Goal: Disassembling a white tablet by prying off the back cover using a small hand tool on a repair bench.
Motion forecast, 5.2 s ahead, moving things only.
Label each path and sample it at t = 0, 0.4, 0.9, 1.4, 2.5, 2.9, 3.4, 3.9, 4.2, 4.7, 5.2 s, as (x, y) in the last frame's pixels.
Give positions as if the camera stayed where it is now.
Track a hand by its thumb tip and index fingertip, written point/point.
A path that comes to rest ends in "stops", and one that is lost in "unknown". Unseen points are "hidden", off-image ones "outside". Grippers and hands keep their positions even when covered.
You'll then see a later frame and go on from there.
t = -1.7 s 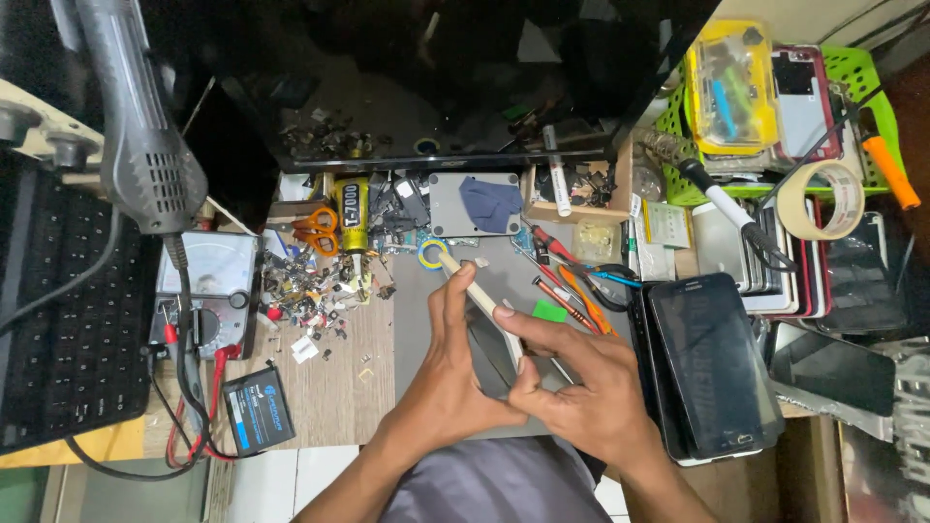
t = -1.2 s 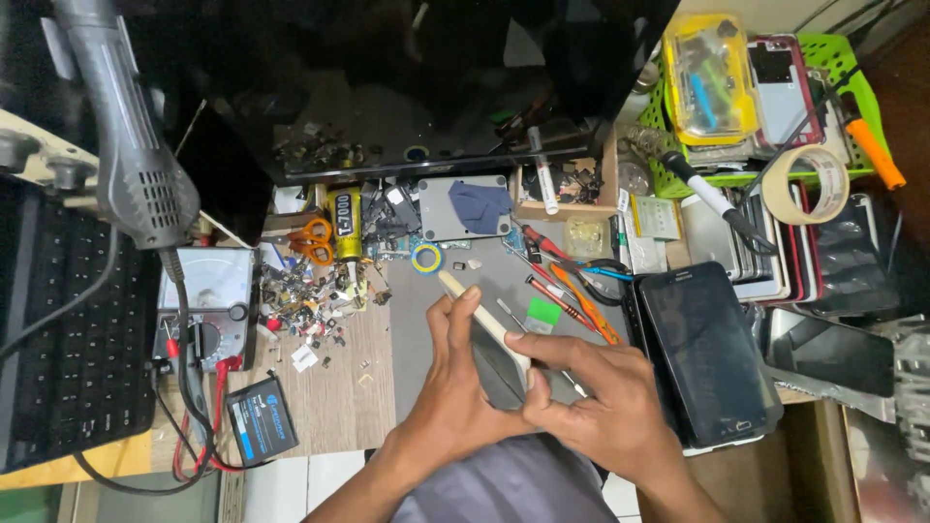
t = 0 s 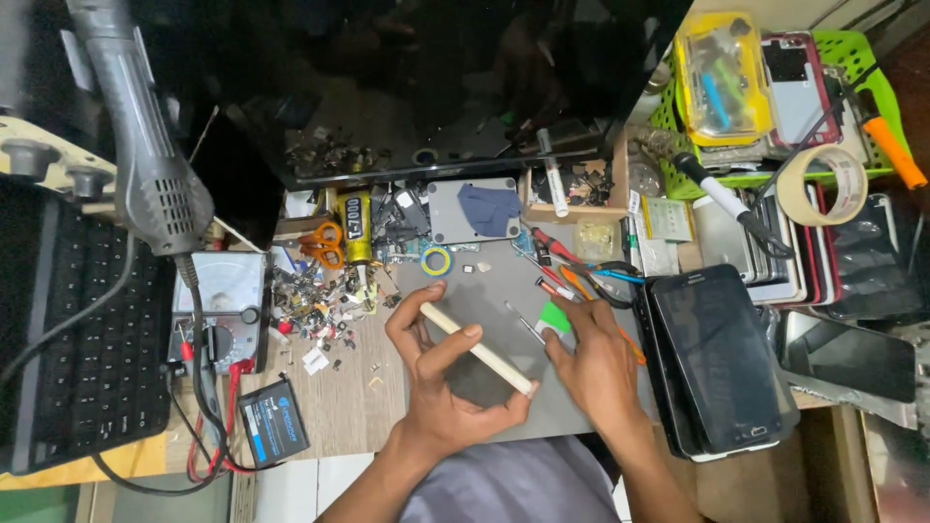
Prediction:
white tablet: (477, 350) (500, 357) (527, 356) (530, 357) (519, 342) (513, 348) (497, 322) (513, 337) stops
green plastic pry card: (554, 320) (581, 325) (608, 391) (594, 385) (571, 364) (558, 355) (515, 342) (549, 345) (551, 350) (550, 349) (548, 342)
left hand: (526, 376)/(476, 332) (537, 383)/(494, 331) (575, 378)/(484, 303) (586, 380)/(486, 303) (571, 364)/(478, 303) (559, 354)/(488, 308) (520, 323)/(475, 288) (548, 347)/(497, 299) (549, 350)/(498, 296) (558, 350)/(497, 296) (547, 342)/(503, 291)
right hand: (549, 334)/(557, 294) (567, 329)/(567, 300) (593, 395)/(584, 371) (582, 394)/(584, 374) (575, 369)/(567, 353) (559, 363)/(557, 353) (546, 350)/(527, 315) (548, 348)/(547, 340) (552, 354)/(550, 342) (554, 358)/(552, 348) (551, 347)/(550, 338)

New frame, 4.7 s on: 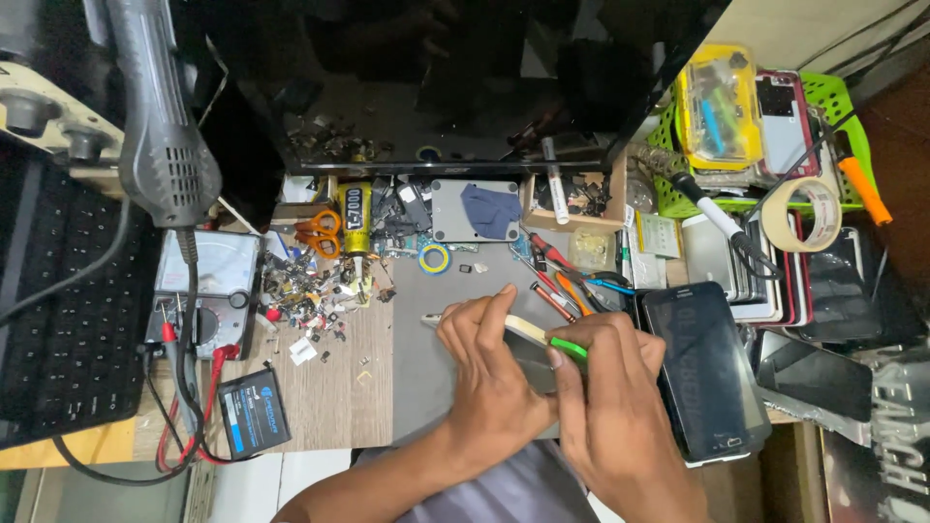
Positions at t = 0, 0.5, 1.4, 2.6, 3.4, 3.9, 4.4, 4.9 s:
white tablet: (520, 337) (525, 333) (511, 321) (509, 331) (508, 352) (494, 361) (494, 360) (487, 356)
green plastic pry card: (567, 347) (561, 341) (544, 327) (541, 338) (622, 417) (596, 419) (589, 408) (562, 390)
left hand: (561, 351)/(507, 294) (551, 343)/(513, 290) (533, 340)/(495, 278) (538, 358)/(495, 295) (575, 458)/(550, 353) (472, 332)/(430, 320) stops
right hand: (560, 358)/(557, 348) (556, 348)/(555, 339) (551, 337)/(533, 314) (544, 344)/(533, 324) (598, 406)/(606, 393) (574, 407)/(579, 402) (580, 409)/(581, 395) (586, 414)/(578, 410)

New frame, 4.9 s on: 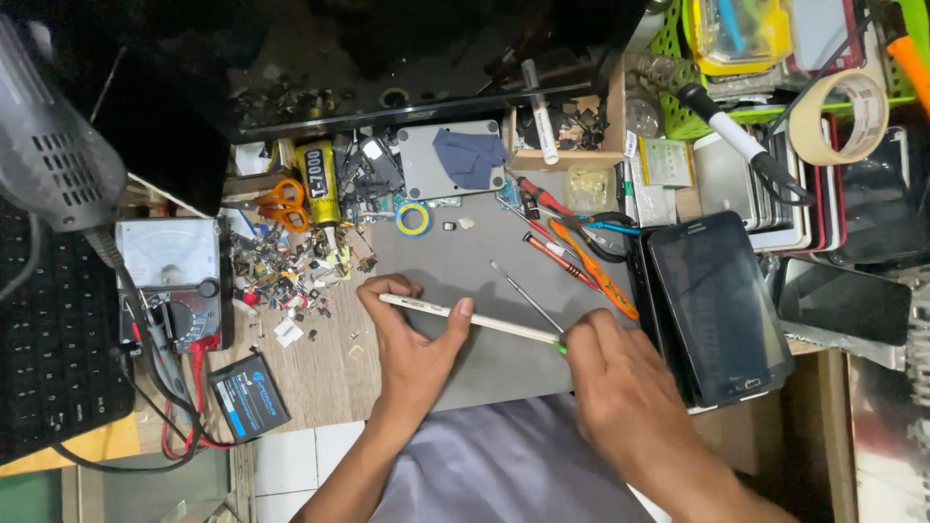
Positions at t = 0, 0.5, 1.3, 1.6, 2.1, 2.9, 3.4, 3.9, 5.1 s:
white tablet: (475, 321) (475, 313) (468, 316) (472, 313) (474, 315) (474, 321) (457, 313) (452, 314) (446, 314)
green plastic pry card: (561, 347) (558, 339) (549, 344) (514, 330) (518, 319) (518, 317) (482, 322) (473, 305) (468, 312)
left hand: (462, 303)/(406, 295) (458, 296)/(406, 291) (458, 302)/(407, 300) (460, 300)/(410, 294) (458, 299)/(406, 297) (456, 306)/(408, 303) (413, 301)/(409, 299) stops
right hand: (587, 370)/(579, 367) (583, 343)/(568, 350) (560, 355)/(558, 341) (532, 335)/(529, 341) (522, 325)/(537, 337) (519, 331)/(536, 338) (499, 328)/(494, 333) (479, 316)/(489, 319) (473, 325)/(481, 325)

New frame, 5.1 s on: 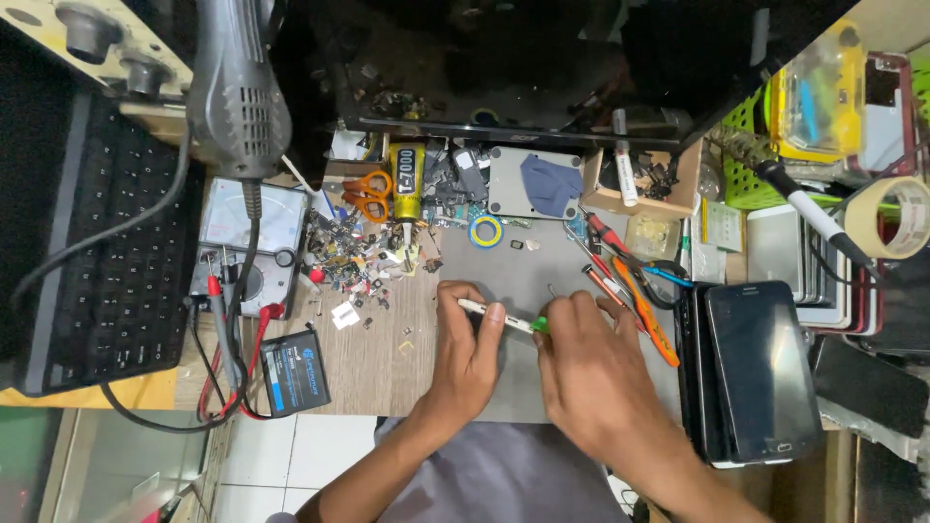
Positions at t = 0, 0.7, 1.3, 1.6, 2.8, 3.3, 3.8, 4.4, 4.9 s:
white tablet: (520, 324) (503, 317) (503, 316) (503, 316) (482, 312) (480, 311) (527, 330) (536, 331) (534, 340)
green plastic pry card: (539, 325) (511, 318) (512, 317) (518, 308) (498, 302) (493, 301) (472, 300) (473, 291) (470, 278)
left hand: (489, 307)/(482, 308) (470, 303)/(480, 304) (472, 302)/(482, 303) (471, 304)/(483, 306) (473, 320)/(481, 307) (472, 321)/(481, 303) (468, 326)/(478, 302) (511, 339)/(483, 301) (526, 329)/(479, 301)
right hand: (542, 339)/(550, 340) (544, 328)/(530, 341) (542, 327)/(527, 339) (524, 320)/(531, 330) (496, 317)/(517, 325) (495, 314)/(512, 326) (491, 326)/(481, 327) (490, 330)/(490, 312) (474, 303)/(475, 288)

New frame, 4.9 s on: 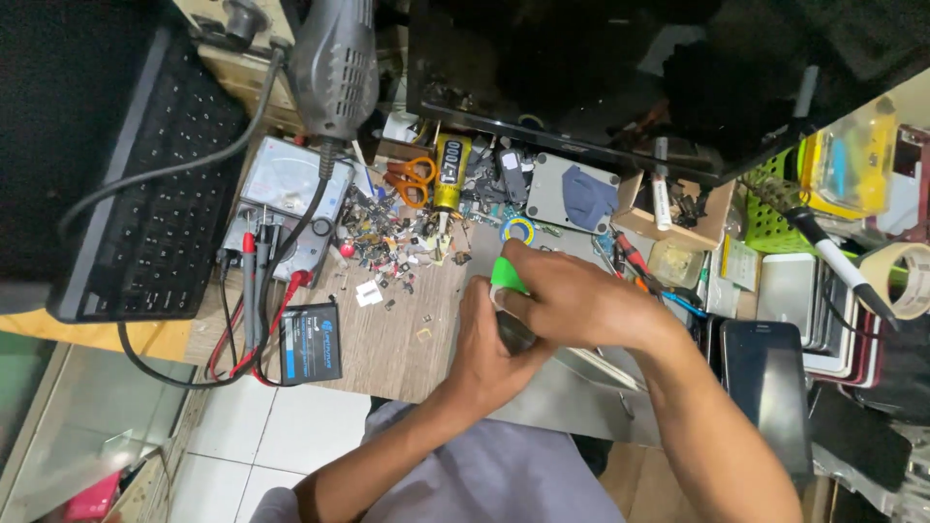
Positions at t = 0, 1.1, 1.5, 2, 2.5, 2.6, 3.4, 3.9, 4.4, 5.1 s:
white tablet: (559, 346) (571, 349) (587, 352) (603, 326) (595, 324) (594, 324) (595, 304) (569, 321) (571, 313) (593, 330)
green plastic pry card: (507, 276) (639, 299) (639, 299) (639, 299) (639, 299) (639, 299) (639, 299) (620, 300) (672, 320) (706, 385)
left hand: (552, 334)/(510, 299) (542, 329)/(486, 277) (602, 357)/(495, 263) (623, 341)/(541, 213) (611, 334)/(531, 206) (611, 337)/(531, 206) (621, 363)/(580, 229) (587, 361)/(528, 250) (592, 346)/(521, 251) (592, 346)/(548, 279)
right hand: (512, 300)/(511, 286) (654, 397)/(614, 367) (667, 420)/(630, 374) (646, 422)/(628, 360) (642, 416)/(626, 357) (642, 418)/(625, 358) (683, 376)/(676, 336) (636, 319)/(628, 280) (664, 330)/(679, 308) (691, 386)/(681, 360)

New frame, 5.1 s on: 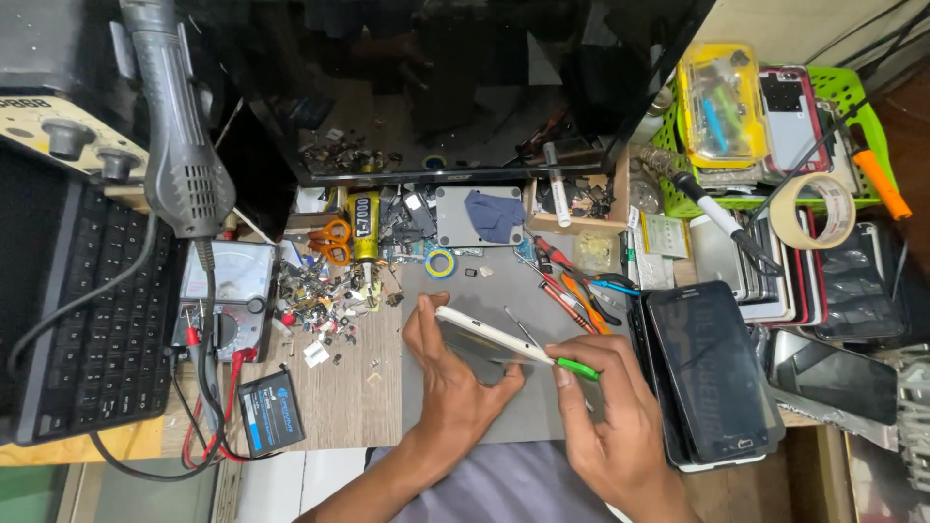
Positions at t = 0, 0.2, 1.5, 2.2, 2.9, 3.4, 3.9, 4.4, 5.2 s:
white tablet: (491, 340) (499, 343) (489, 340) (483, 331) (482, 333) (487, 331) (460, 330) stops
green plastic pry card: (577, 368) (575, 367) (542, 353) (531, 343) (526, 341) (532, 335) (597, 300) (562, 322) (562, 322)
left hand: (509, 354)/(420, 305) (510, 352)/(432, 310) (509, 350)/(424, 316) (510, 349)/(424, 307) (515, 354)/(422, 306) (514, 349)/(430, 305) (500, 352)/(386, 293) (475, 353)/(411, 267) (465, 349)/(443, 277)
right hand: (565, 372)/(554, 350) (573, 377)/(556, 355) (540, 367)/(528, 342) (531, 356)/(520, 336) (523, 351)/(518, 336) (534, 350)/(519, 326) (578, 307)/(577, 275) (546, 332)/(544, 299) (514, 401)/(489, 335)

